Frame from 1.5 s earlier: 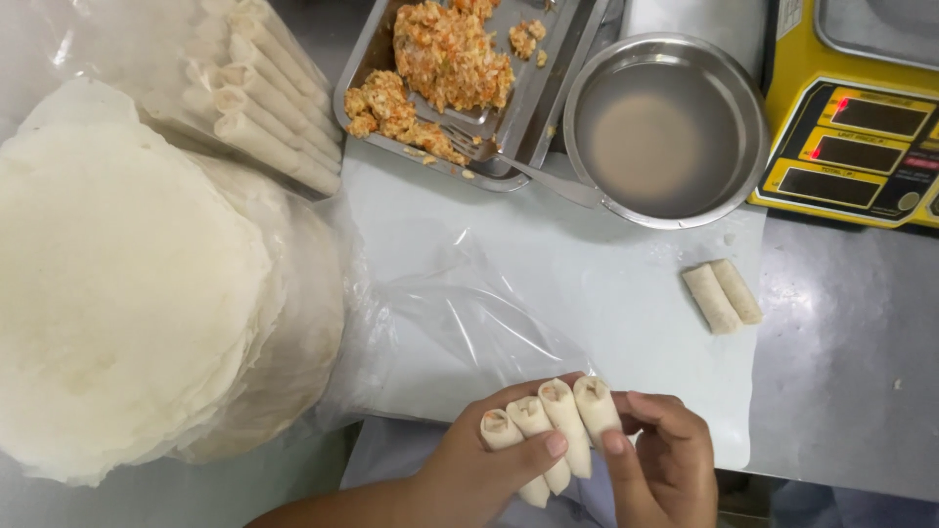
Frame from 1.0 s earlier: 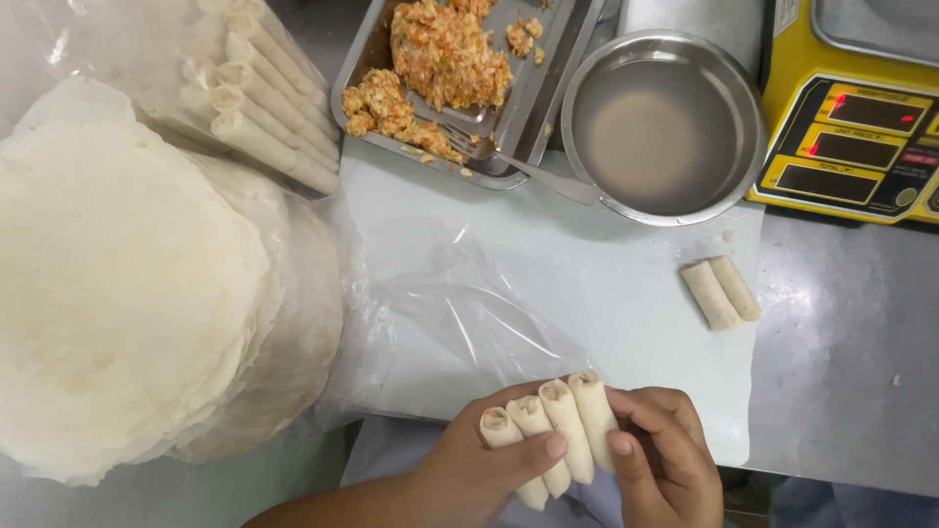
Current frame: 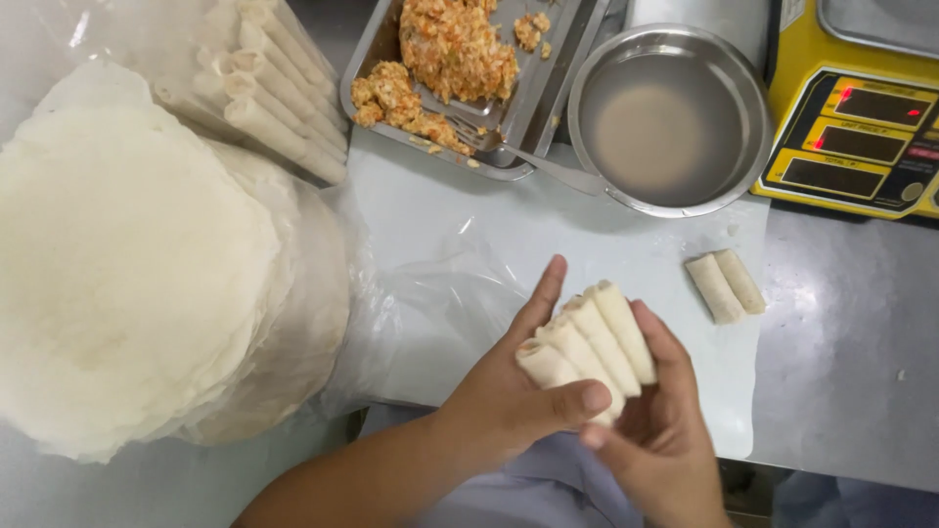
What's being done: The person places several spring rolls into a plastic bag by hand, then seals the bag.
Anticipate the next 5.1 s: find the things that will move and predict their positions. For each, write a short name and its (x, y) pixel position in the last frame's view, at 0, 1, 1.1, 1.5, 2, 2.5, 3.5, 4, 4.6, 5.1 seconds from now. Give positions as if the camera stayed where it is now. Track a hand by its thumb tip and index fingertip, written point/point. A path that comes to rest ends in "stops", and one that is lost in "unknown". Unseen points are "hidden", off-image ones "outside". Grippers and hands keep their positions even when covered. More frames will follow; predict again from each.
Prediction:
bunch of four spring rolls: (587, 352) (587, 421) (584, 413) (593, 394) (589, 387) (562, 389) (549, 312) (538, 295) (537, 279) (532, 282)
clear plastic bag: (448, 301) (470, 338) (473, 330) (505, 292) (490, 335) (456, 346) (524, 287) (547, 262) (565, 330) (575, 338)
left hand: (593, 394)/(554, 268) (527, 413)/(536, 434) (534, 414)/(542, 438) (545, 413)/(545, 434) (548, 400)/(564, 410) (550, 379)/(551, 392) (609, 433)/(606, 437) (605, 368)/(611, 385) (598, 429)/(615, 449) (585, 472)/(578, 477)
right hand: (584, 437)/(637, 312) (616, 473)/(596, 377) (601, 463)/(601, 371) (597, 450)/(638, 367) (584, 445)/(630, 362) (541, 444)/(571, 365) (578, 356)/(591, 288) (575, 308)/(563, 288) (538, 322)/(577, 250) (541, 338)/(570, 253)

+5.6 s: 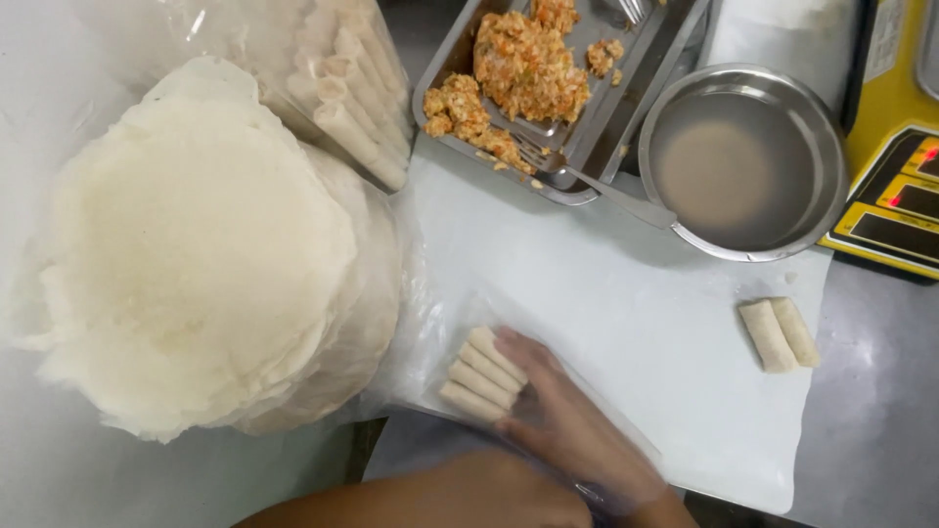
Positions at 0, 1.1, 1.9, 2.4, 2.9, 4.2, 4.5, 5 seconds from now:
bunch of four spring rolls: (484, 377) (479, 372) (466, 376) (464, 378) (476, 381) (464, 389) stops
clear plastic bag: (540, 403) (527, 392) (519, 400) (525, 404) (531, 409) (524, 425) (517, 414) (519, 404)
left hand: (580, 489)/(578, 487) (560, 488)/(584, 484) (592, 522)/(578, 509) (577, 518)/(565, 515) (588, 524)/outside (444, 373)/(448, 330) (461, 393)/(465, 340) (467, 388)/(469, 338)
right hand: (505, 428)/(498, 343) (489, 416)/(494, 331) (478, 418)/(484, 332) (492, 424)/(487, 341) (505, 443)/(497, 428) (494, 433)/(503, 379) (514, 409)/(474, 355) (526, 416)/(520, 406)

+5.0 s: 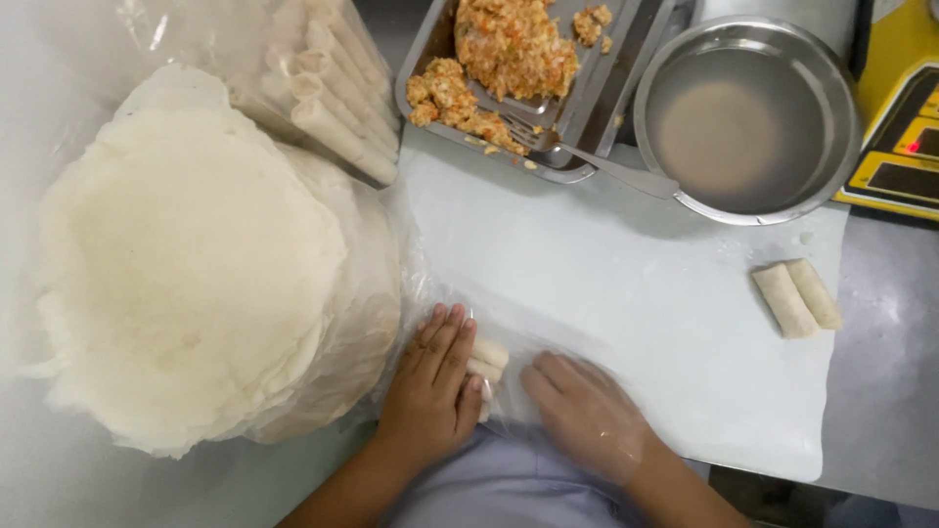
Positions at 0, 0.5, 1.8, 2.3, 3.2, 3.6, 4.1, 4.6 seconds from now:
clear plastic bag: (528, 389) (545, 386) (546, 372) stops
single spring roll: (784, 301) (784, 301) (591, 411) (588, 422) (581, 418) (579, 393) (589, 492) (604, 449)
single spring roll: (814, 293) (814, 293) (640, 397) (625, 413) (680, 382) (722, 336) (743, 342) (743, 342)
left hand: (474, 377)/(472, 327) (470, 380)/(474, 332) (602, 417)/(630, 382) (591, 424)/(624, 381) (585, 419)/(610, 376) (590, 406)/(599, 384) (628, 461)/(643, 467) (625, 471)/(637, 466)
right hand: (538, 400)/(531, 390) (579, 384)/(554, 352) (638, 430)/(649, 368) (596, 461)/(641, 394) (694, 413)/(698, 361) (681, 412)/(697, 363) (651, 478)/(624, 467) (630, 469)/(622, 455)

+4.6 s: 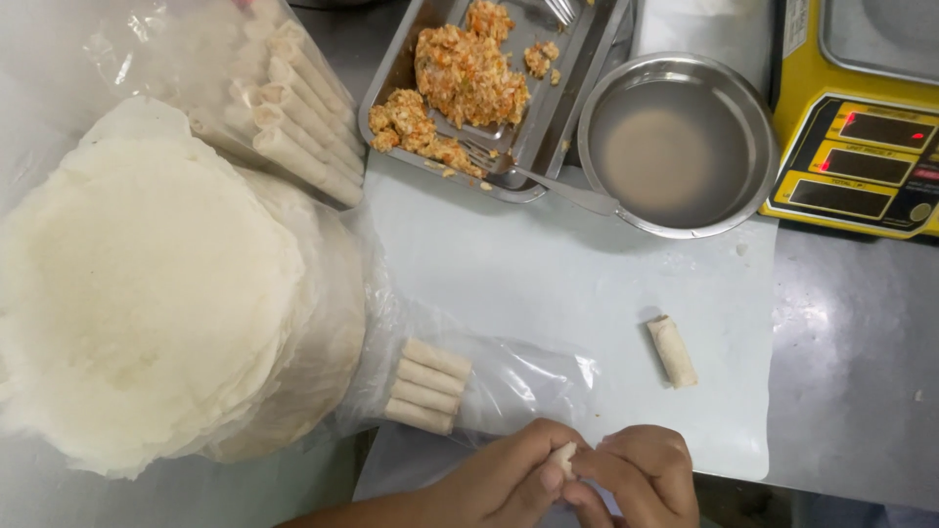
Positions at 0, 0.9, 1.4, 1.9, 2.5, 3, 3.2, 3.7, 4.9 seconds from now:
single spring roll: (563, 462) (564, 464) (553, 471) (564, 462) (572, 447) (563, 443) (554, 419) (552, 426) (560, 448)
single spring roll: (671, 352) (671, 352) (671, 352) (671, 352) (671, 352) (671, 352) (668, 366) (581, 417) (557, 420)
left hand: (559, 475)/(581, 474) (562, 468)/(579, 473) (556, 451)/(583, 472) (551, 463)/(582, 471) (568, 452)/(584, 458) (562, 434)/(589, 425) (555, 425)/(567, 394) (569, 444)/(558, 403) (546, 446)/(554, 401)
right hand: (574, 476)/(571, 464) (577, 469)/(576, 468) (583, 460)/(575, 473) (586, 460)/(575, 488) (583, 457)/(578, 458) (667, 384)/(689, 337) (662, 399)/(673, 354) (584, 462)/(593, 394) (581, 465)/(568, 378)

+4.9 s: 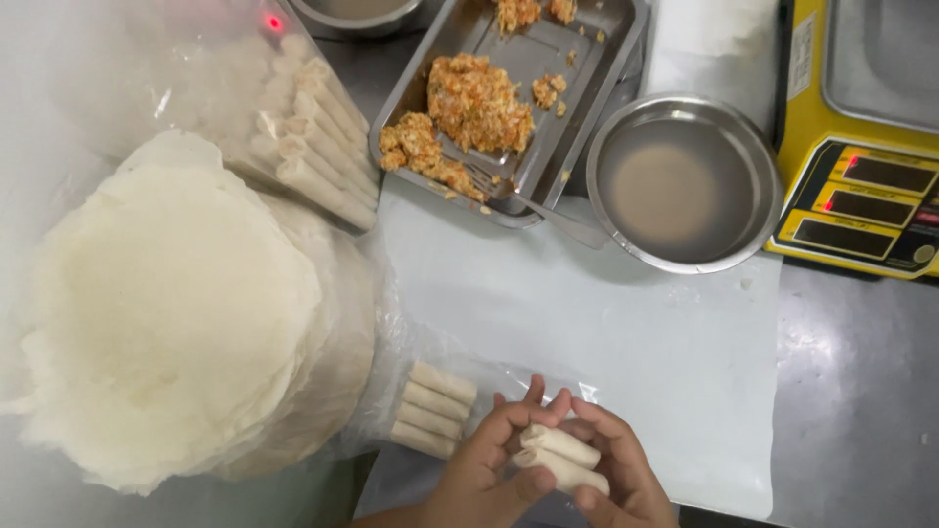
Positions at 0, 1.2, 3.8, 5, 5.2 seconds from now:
clear plastic bag: (491, 399) (494, 401) (498, 393) (514, 412) (513, 418)
single spring roll: (563, 472) (726, 169) (472, 372) (451, 364) (448, 363)
single spring roll: (562, 446) (728, 141) (461, 357) (429, 342) (429, 342)
left hand: (550, 471)/(559, 425) (565, 459)/(572, 445) (624, 434)/(635, 423) (482, 381)/(486, 377) (415, 397)/(418, 374)
right hand: (584, 490)/(573, 402) (737, 191)/(723, 168) (556, 526)/(534, 463) (531, 436)/(519, 425) (520, 436)/(488, 402)

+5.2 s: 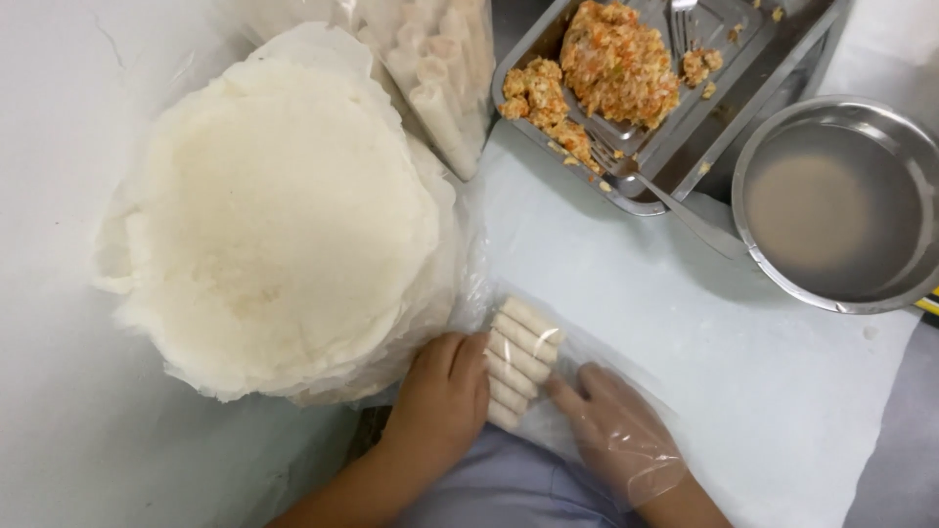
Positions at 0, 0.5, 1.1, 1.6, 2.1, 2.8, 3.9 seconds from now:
right hand: (569, 425)/(542, 384) (568, 415)/(544, 378) (583, 437)/(555, 374) (549, 400)/(502, 341) (577, 415)/(525, 363) (572, 411)/(550, 359) (543, 388)/(568, 401)

